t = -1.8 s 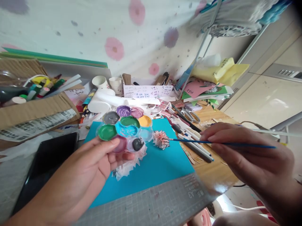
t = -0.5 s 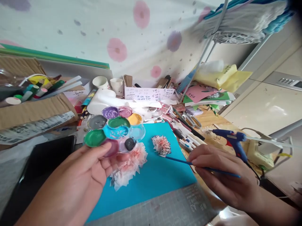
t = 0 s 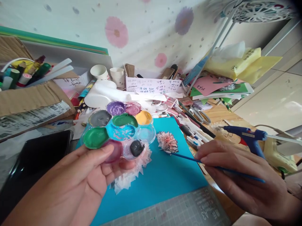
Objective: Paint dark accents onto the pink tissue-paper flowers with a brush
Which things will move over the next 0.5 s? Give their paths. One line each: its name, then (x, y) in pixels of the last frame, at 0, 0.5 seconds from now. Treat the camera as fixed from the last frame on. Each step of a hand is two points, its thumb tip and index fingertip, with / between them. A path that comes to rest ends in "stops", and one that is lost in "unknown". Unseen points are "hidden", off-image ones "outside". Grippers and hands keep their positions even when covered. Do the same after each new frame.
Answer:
left hand: (114, 147)/(112, 137) (121, 150)/(120, 143)

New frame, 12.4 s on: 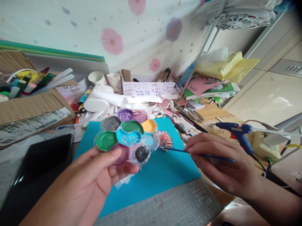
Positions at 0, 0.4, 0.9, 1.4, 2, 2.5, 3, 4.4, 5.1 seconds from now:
flower-shaped paint palette: (129, 136) (129, 136) (129, 135) (129, 136) (129, 136) (129, 136) (129, 136) (122, 128) (95, 109)
thin blue paintbrush: (197, 154) (199, 154) (200, 151) (195, 152) (195, 151) (195, 153) (193, 156) (266, 154) (207, 146)
blue card with pink tissue flowers: (139, 163) (139, 163) (139, 163) (139, 163) (139, 163) (139, 163) (139, 163) (139, 163) (133, 158)
right hand: (195, 154)/(188, 157) (197, 155)/(190, 159) (198, 152)/(191, 155) (193, 152)/(188, 155) (191, 151)/(185, 153) (190, 153)/(184, 156) (189, 155)/(182, 159) (252, 159)/(249, 149) unknown

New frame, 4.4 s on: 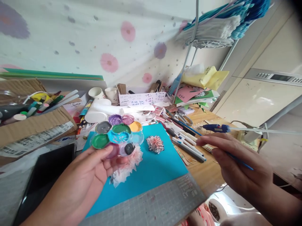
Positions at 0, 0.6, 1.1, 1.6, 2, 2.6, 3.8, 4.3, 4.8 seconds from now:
flower-shaped paint palette: (118, 135) (97, 121) (96, 121) (104, 124) (117, 132) (123, 139) (126, 143) (122, 139) (123, 139)
thin blue paintbrush: (217, 144) (189, 145) (179, 145) (201, 134) (195, 125) (168, 127) (171, 145) (184, 136) (177, 150)
blue card with pink tissue flowers: (137, 164) (130, 161) (127, 159) (143, 167) (154, 175) (145, 182) (142, 189) stops
left hand: (119, 145)/(120, 142) (93, 129)/(96, 128) (91, 124)/(98, 123) (101, 134)/(101, 134) (112, 142)/(112, 141) (117, 148)/(115, 147) (123, 150)/(120, 150) (118, 146)/(117, 146) (119, 145)/(119, 146)

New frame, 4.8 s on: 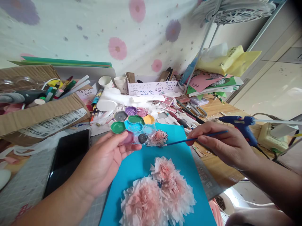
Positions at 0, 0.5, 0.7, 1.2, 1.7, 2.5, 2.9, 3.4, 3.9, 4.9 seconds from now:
thin blue paintbrush: (194, 139) (190, 139) (190, 138) (189, 138) (190, 138) (189, 137) (188, 142) (190, 142) (186, 143) (182, 146)
right hand: (196, 137)/(191, 141) (191, 138)/(187, 141) (190, 137)/(187, 141) (189, 136)/(187, 140) (188, 136)/(186, 141) (189, 135)/(187, 140) (188, 144)/(184, 148) (190, 144)/(185, 145) (187, 144)/(183, 147) (184, 146)/(178, 149)

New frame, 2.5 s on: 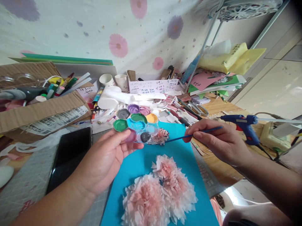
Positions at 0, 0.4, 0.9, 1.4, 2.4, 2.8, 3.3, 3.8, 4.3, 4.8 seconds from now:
thin blue paintbrush: (192, 135) (190, 140) (192, 140) (188, 141) (184, 144) (186, 143) (181, 143) (186, 143) (182, 143) (183, 142)
right hand: (192, 133)/(189, 138) (190, 142)/(186, 146) (192, 142)/(187, 143) (189, 142)/(185, 145) (186, 144)/(180, 147) (187, 144)/(181, 146) (184, 145)/(178, 148) (188, 143)/(182, 146) (185, 144)/(178, 147) (187, 144)/(181, 146)

